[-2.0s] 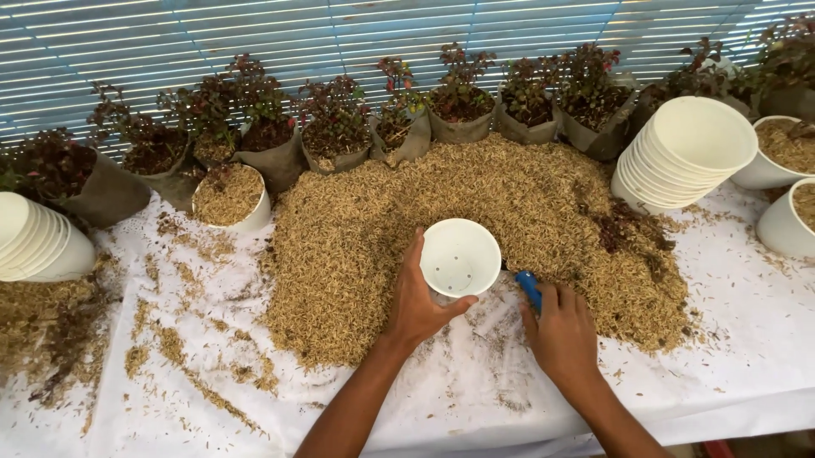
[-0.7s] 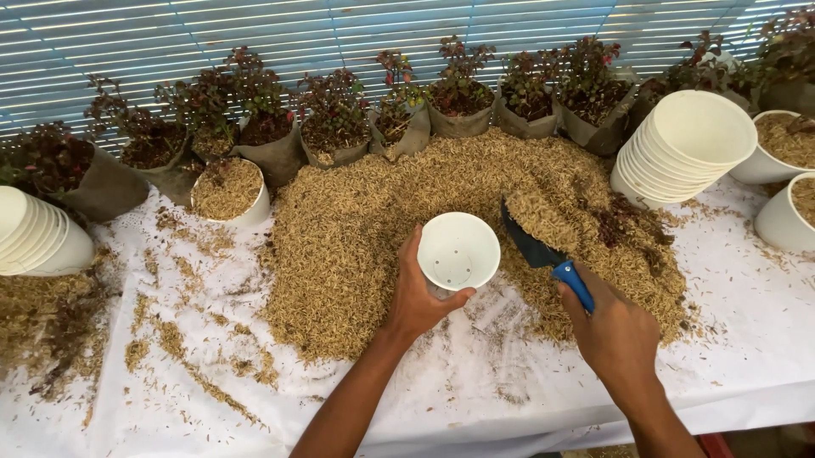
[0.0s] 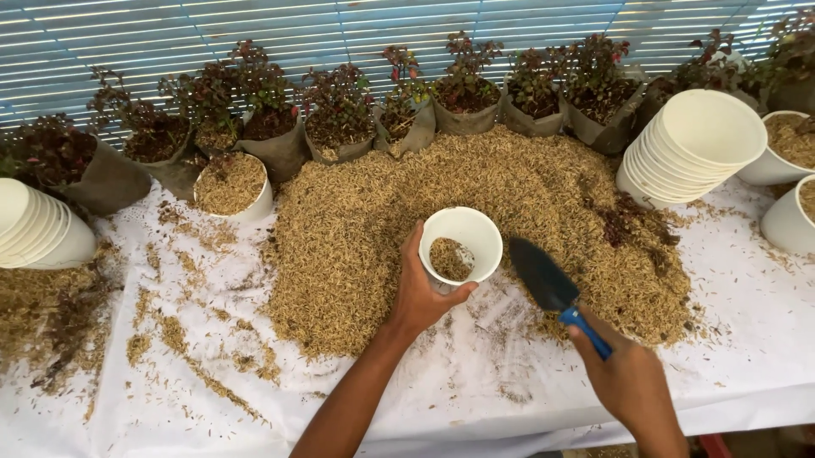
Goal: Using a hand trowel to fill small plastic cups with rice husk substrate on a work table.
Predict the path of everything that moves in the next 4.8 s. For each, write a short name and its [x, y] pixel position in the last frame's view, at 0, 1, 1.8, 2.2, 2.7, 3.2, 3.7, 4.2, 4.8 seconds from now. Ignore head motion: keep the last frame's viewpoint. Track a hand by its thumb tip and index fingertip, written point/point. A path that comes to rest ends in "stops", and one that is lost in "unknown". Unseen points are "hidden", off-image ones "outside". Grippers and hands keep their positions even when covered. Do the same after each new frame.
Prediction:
hand trowel with blue handle and black blade: [556, 298] [543, 263] [516, 179] [530, 211] [509, 226] [499, 230] [510, 232] [501, 229] [514, 226]
left hand: [473, 289]/[416, 224] [473, 288]/[420, 226] [475, 287]/[422, 224] [474, 285]/[423, 224] [474, 285]/[421, 224] [472, 285]/[423, 227] [473, 286]/[423, 227] [474, 285]/[430, 231] [474, 284]/[432, 235]
right hand: [574, 334]/[581, 307] [563, 300]/[571, 267] [507, 212]/[505, 194] [485, 232]/[490, 204] [488, 229]/[479, 223] [491, 235]/[497, 209] [502, 235]/[502, 214] [491, 230]/[494, 213] [506, 226]/[511, 207]

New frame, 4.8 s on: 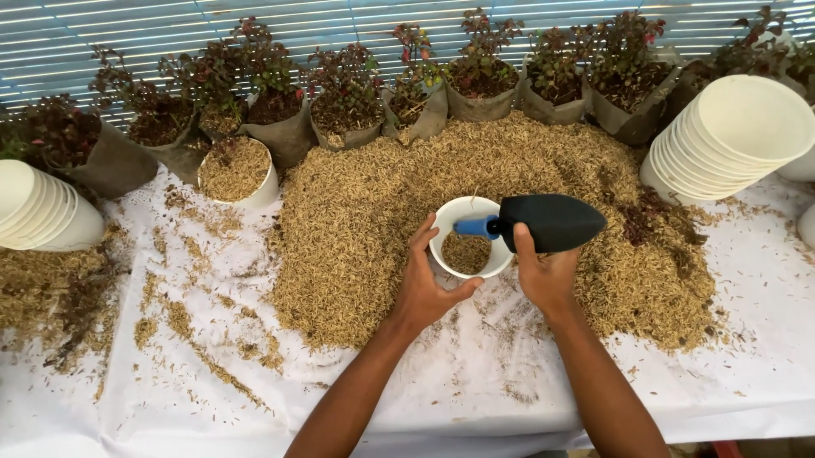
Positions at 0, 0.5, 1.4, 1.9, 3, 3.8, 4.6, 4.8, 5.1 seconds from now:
hand trowel with blue handle and black blade: [526, 224] [508, 230] [508, 230] [511, 237] [504, 240] [535, 229] [527, 226] stops
right hand: [517, 223]/[524, 203] [501, 231]/[499, 223] [486, 236]/[497, 221] [495, 245]/[505, 230] [493, 249]/[497, 231] [533, 240]/[522, 233] [529, 232]/[519, 238] [524, 230]/[515, 252] [522, 236]/[515, 230]

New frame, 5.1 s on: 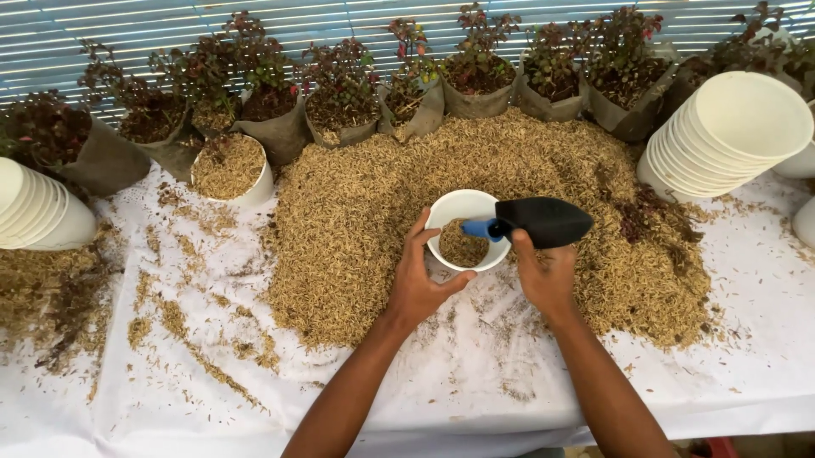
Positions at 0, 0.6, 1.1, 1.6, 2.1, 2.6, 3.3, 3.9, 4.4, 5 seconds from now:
hand trowel with blue handle and black blade: [522, 224] [518, 225] [511, 228] [498, 226] [505, 222] [516, 221] [518, 221] [506, 232] [505, 224] [524, 227]
right hand: [518, 234]/[511, 228] [505, 236]/[507, 223] [502, 238]/[500, 228] [491, 233]/[491, 222] [503, 231]/[500, 219] [519, 235]/[518, 217] [522, 230]/[518, 213] [515, 246]/[504, 269] [506, 241]/[499, 240] [531, 238]/[524, 224]

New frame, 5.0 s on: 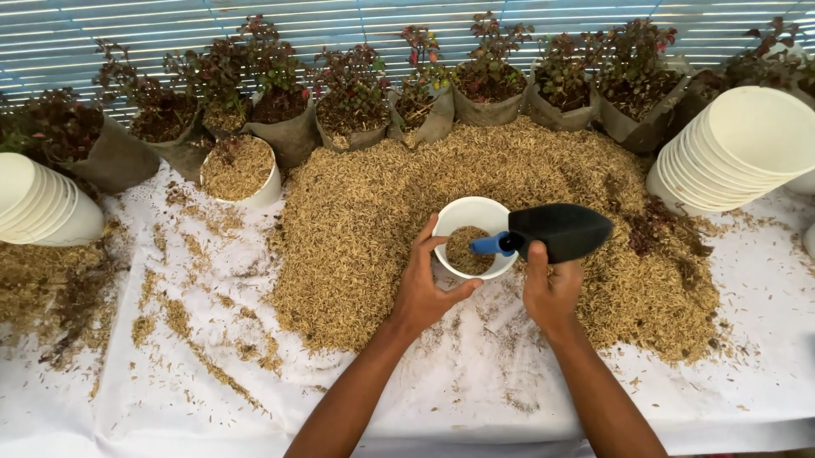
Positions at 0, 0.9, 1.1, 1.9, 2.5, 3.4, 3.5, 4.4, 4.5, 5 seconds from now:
right hand: [541, 248]/[533, 234] [514, 247]/[512, 237] [521, 243]/[518, 233] [516, 251]/[511, 241] [531, 247]/[525, 232] [534, 251]/[542, 227] [531, 248]/[538, 221] [543, 249]/[555, 222] [538, 246]/[550, 216] [548, 251]/[551, 228]

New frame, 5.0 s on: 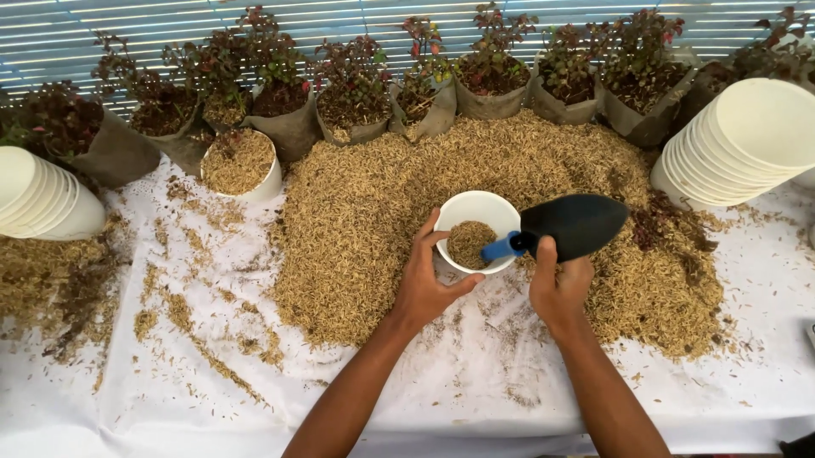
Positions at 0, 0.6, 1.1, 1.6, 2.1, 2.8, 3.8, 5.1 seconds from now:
hand trowel with blue handle and black blade: [546, 232] [518, 235] [523, 234] [538, 231] [525, 232] [520, 234] [527, 236] [553, 259]
right hand: [550, 246]/[552, 223] [519, 248]/[511, 247] [518, 247]/[512, 239] [540, 241]/[537, 230] [530, 243]/[514, 243] [524, 249]/[513, 244] [533, 246]/[518, 254] [563, 295]/[553, 264]

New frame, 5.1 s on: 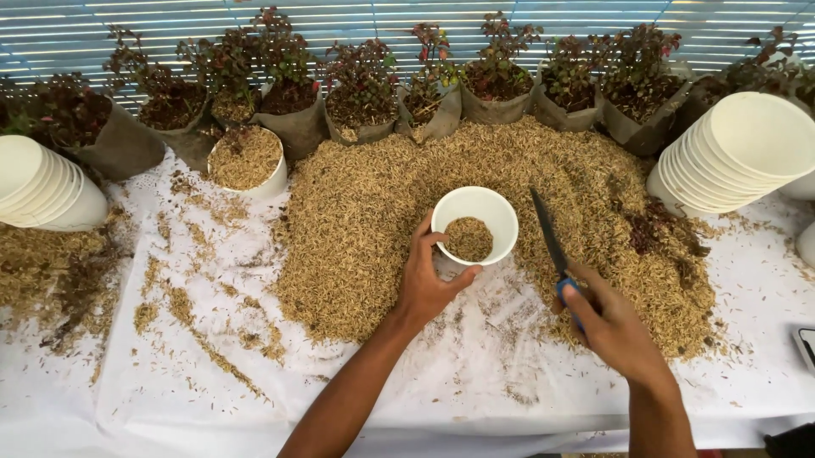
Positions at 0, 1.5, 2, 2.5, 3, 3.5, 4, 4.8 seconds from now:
hand trowel with blue handle and black blade: [556, 257] [564, 249] [533, 275] [569, 262] [547, 212] [569, 181] [585, 212] [588, 218]
right hand: [567, 292]/[557, 263] [566, 285]/[579, 255] [541, 303]/[544, 286] [578, 297]/[589, 271] [554, 249]/[560, 224] [563, 215]/[559, 195] [581, 213]/[565, 210] [571, 217]/[549, 220]

